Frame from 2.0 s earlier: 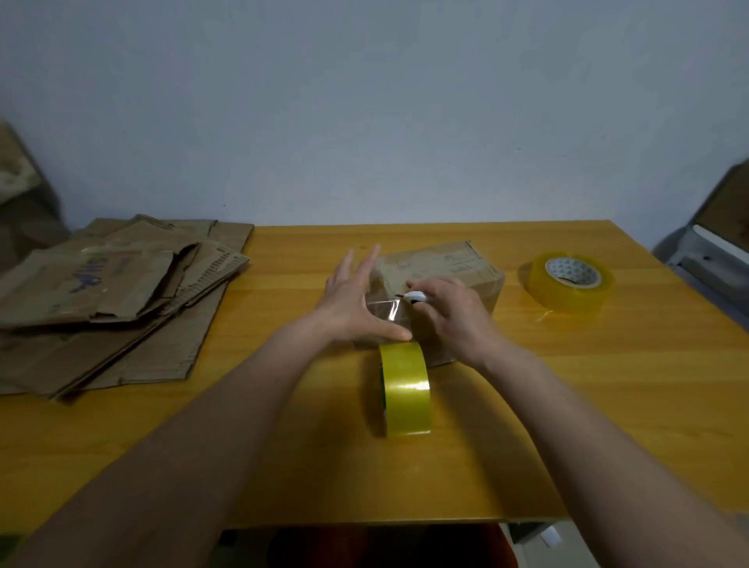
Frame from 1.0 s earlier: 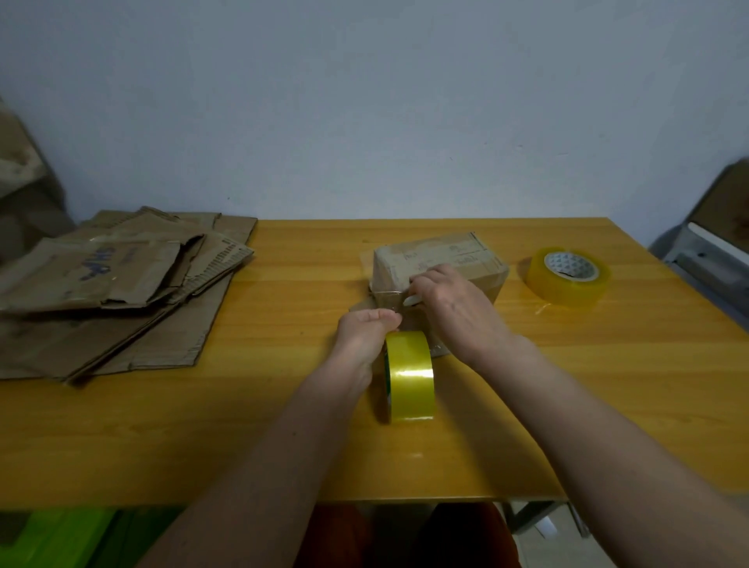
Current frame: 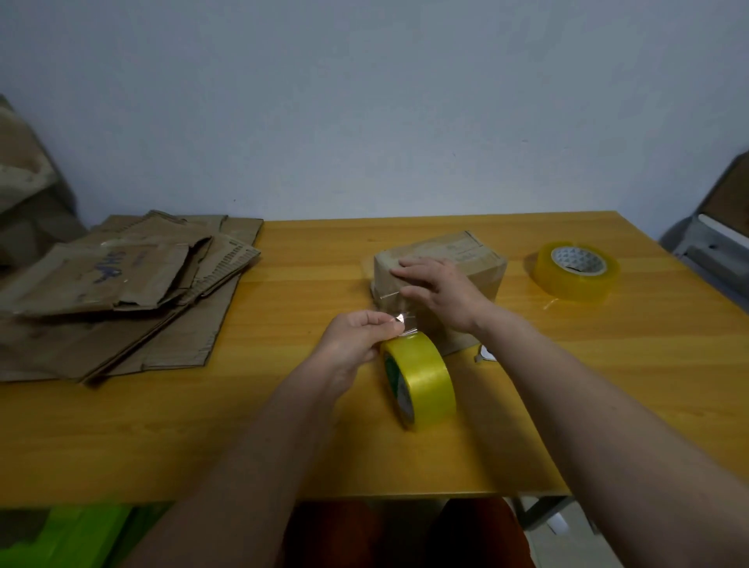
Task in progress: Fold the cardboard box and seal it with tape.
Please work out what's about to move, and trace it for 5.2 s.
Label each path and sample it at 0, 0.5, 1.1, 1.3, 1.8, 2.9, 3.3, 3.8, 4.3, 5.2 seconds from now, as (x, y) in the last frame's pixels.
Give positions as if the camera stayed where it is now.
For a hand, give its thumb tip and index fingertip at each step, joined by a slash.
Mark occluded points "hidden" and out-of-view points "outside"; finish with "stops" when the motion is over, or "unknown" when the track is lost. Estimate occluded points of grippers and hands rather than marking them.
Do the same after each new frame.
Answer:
small taped cardboard box: (442, 281) (421, 294) (379, 322) (378, 322) (380, 319) (395, 297) (393, 289) (381, 297) (362, 307) (362, 300)
yellow tape roll with green-printed core: (418, 379) (288, 294) (332, 298) (332, 300) (335, 314) (315, 292) (319, 282) (313, 287) (313, 274) (301, 284)
left hand: (406, 330)/(399, 325) (299, 290)/(280, 273) (351, 295)/(342, 273) (356, 312)/(349, 286) (365, 370)/(364, 300) (387, 268)/(365, 260) (397, 309)/(364, 276) (387, 350)/(354, 266) (328, 265)/(328, 270) (284, 265)/(285, 268)
right hand: (402, 285)/(392, 265) (383, 301)/(385, 265) (365, 318)/(361, 299) (359, 330)/(356, 293) (350, 323)/(366, 296) (416, 271)/(392, 279) (413, 292)/(417, 274) (363, 301)/(392, 273) (355, 311)/(381, 287) (391, 320)/(390, 278)

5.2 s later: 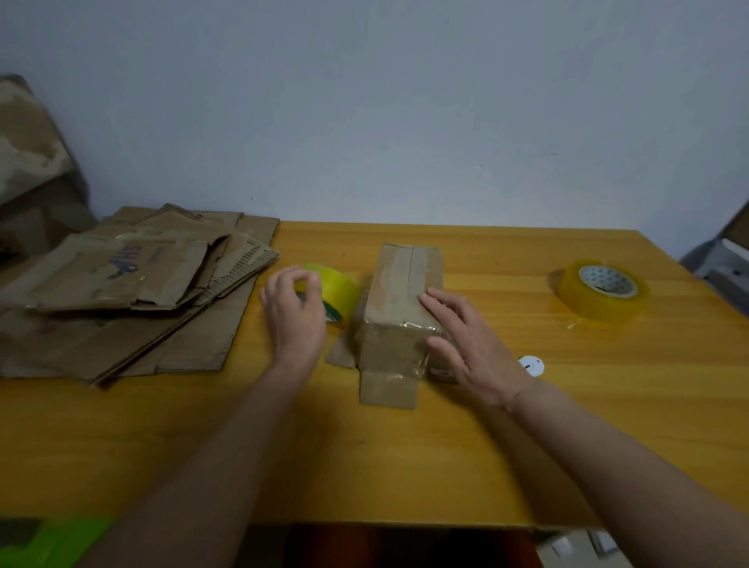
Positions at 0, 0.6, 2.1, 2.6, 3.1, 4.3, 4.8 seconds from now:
small taped cardboard box: (400, 316) (380, 297) (410, 308) (423, 328) stops
yellow tape roll with green-printed core: (329, 293) (366, 414) (379, 407) (421, 379) (424, 371) (516, 330) (501, 311)
left hand: (313, 272)/(312, 275) (356, 354)/(348, 368) (378, 354)/(372, 346) (380, 350)/(365, 345) (379, 364)/(365, 342) (365, 321)/(358, 330) (356, 300)/(350, 310)
right hand: (426, 337)/(423, 292) (425, 251)/(434, 233) (413, 337)/(431, 305) (421, 418)/(456, 387) (461, 417)/(468, 389) (562, 362)/(567, 289) (546, 324)/(544, 281)

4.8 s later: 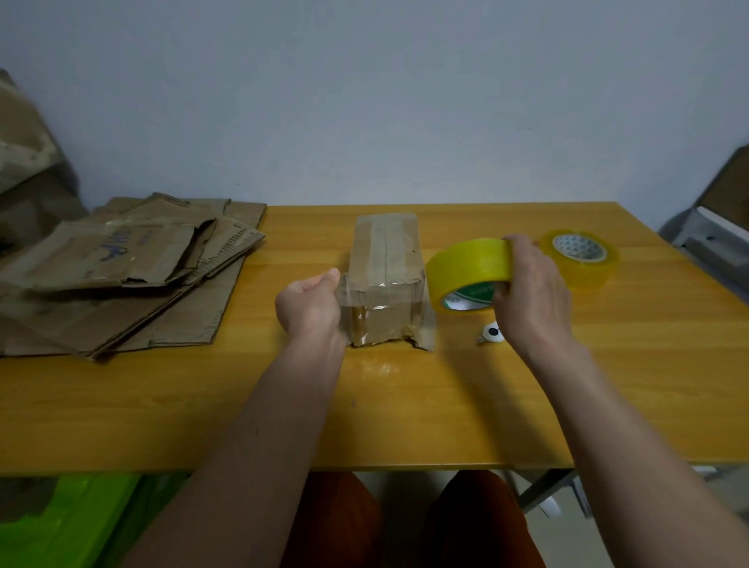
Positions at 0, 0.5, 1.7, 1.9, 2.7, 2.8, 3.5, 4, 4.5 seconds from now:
small taped cardboard box: (386, 279) (386, 279) (417, 261) (423, 269) (453, 247) stops
yellow tape roll with green-printed core: (472, 275) (463, 291) (434, 337) (430, 363) (410, 326) (410, 326) (415, 328) stops
small white box cutter: (493, 333) (493, 333) (493, 333) (493, 333) (496, 337) (498, 342) (436, 241) (429, 238) (430, 259)
left hand: (332, 266)/(326, 275) (339, 286)/(349, 299) (411, 276)/(387, 243) (405, 275)/(393, 247) (425, 284)/(438, 230) (426, 285)/(437, 231) (421, 283)/(394, 201) (411, 280)/(399, 262) (409, 280)/(400, 257)
right hand: (508, 281)/(506, 242) (491, 299)/(492, 275) (430, 287)/(419, 313) (419, 305)/(426, 337) (496, 334)/(498, 322) (494, 339)/(497, 328) (428, 248)/(433, 246) (422, 245)/(426, 238) (428, 264)/(431, 258)

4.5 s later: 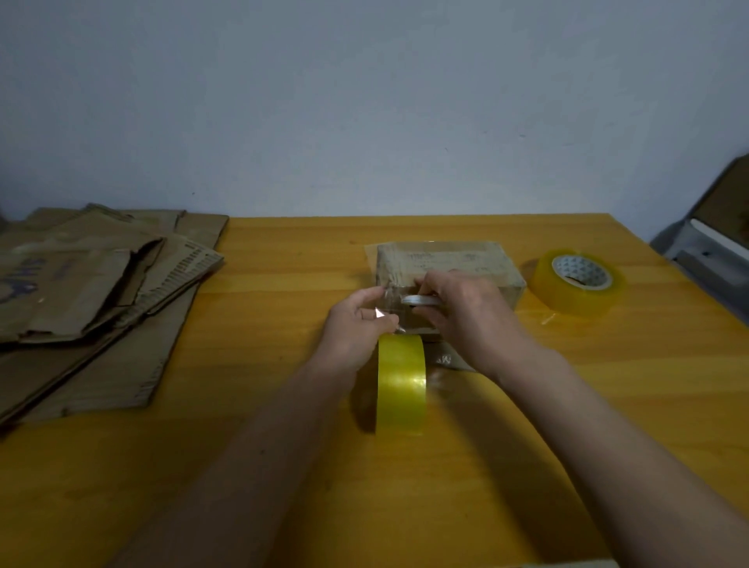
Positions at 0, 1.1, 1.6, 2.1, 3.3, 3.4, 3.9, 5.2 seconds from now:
small taped cardboard box: (447, 281) (447, 281) (445, 281) (441, 283) (441, 283) (441, 283) (405, 301) (386, 305)
yellow tape roll with green-printed core: (401, 384) (398, 379) (399, 382) (400, 391) (195, 347) (211, 347) stops
small white box cutter: (420, 301) (476, 382) stops
left hand: (395, 320)/(384, 290) (397, 317)/(387, 284) (381, 320)/(361, 305) (378, 328)/(376, 302) (262, 340)/(268, 321) (291, 301)/(298, 265) (367, 264)/(374, 290) (351, 299)/(372, 289)
right hand: (418, 306)/(422, 298) (443, 290)/(449, 282) (400, 275)/(390, 240) (387, 317)/(390, 323) (348, 336)/(341, 324) (406, 296)/(390, 290) (446, 256)/(419, 266) (379, 327)/(384, 279)

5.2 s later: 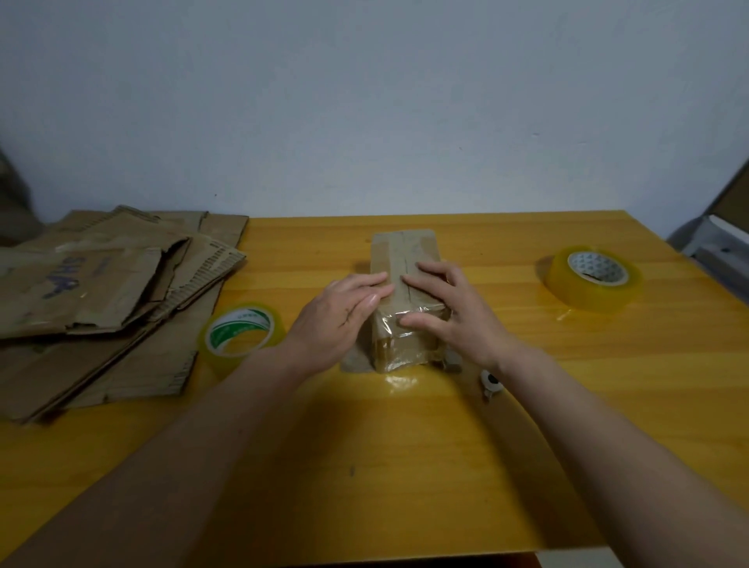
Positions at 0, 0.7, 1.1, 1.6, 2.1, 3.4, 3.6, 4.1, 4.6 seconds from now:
small taped cardboard box: (407, 299) (403, 298) (399, 292) (391, 294) (405, 275) (420, 283) (414, 289) (412, 289) (484, 281)
left hand: (373, 294)/(392, 284) (404, 327)/(394, 289) (415, 367)/(384, 270) (375, 284)/(384, 285) (400, 276)/(397, 281) (413, 275)/(370, 222) (393, 268)/(363, 244) (404, 272)/(383, 272) (429, 289)/(431, 255)
right hand: (400, 320)/(403, 274) (407, 333)/(403, 281) (370, 325)/(403, 289) (387, 290)/(399, 283) (450, 275)/(439, 261) (399, 239)/(394, 245) (421, 252)/(406, 252) (446, 293)/(430, 299) (489, 288)/(493, 250)

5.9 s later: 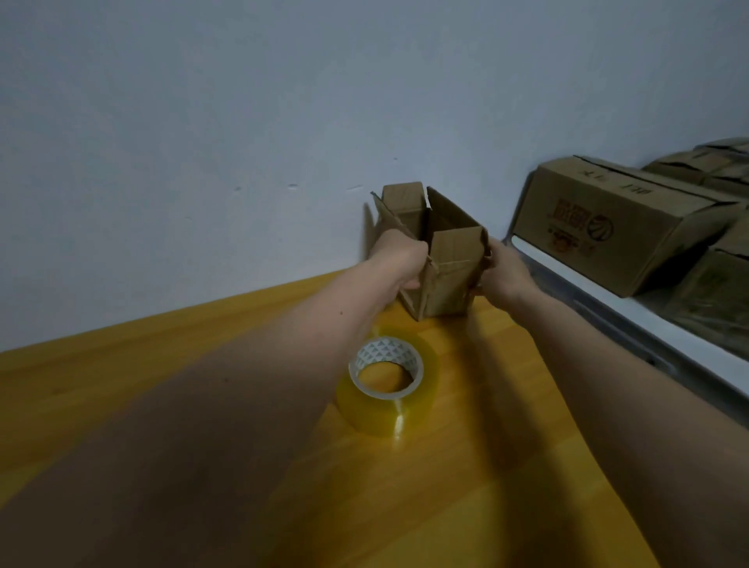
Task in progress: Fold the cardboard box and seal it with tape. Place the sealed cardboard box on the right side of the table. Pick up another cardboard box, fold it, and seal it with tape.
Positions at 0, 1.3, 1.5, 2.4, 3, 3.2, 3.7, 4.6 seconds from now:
small taped cardboard box: (435, 255) (387, 290) stops
cardboard box with blue handwriting: outside outside outside outside outside outside (30, 463) (96, 550)
left hand: (420, 248)/(420, 255) outside outside unknown
right hand: (478, 272)/(468, 249) outside outside outside outside unknown

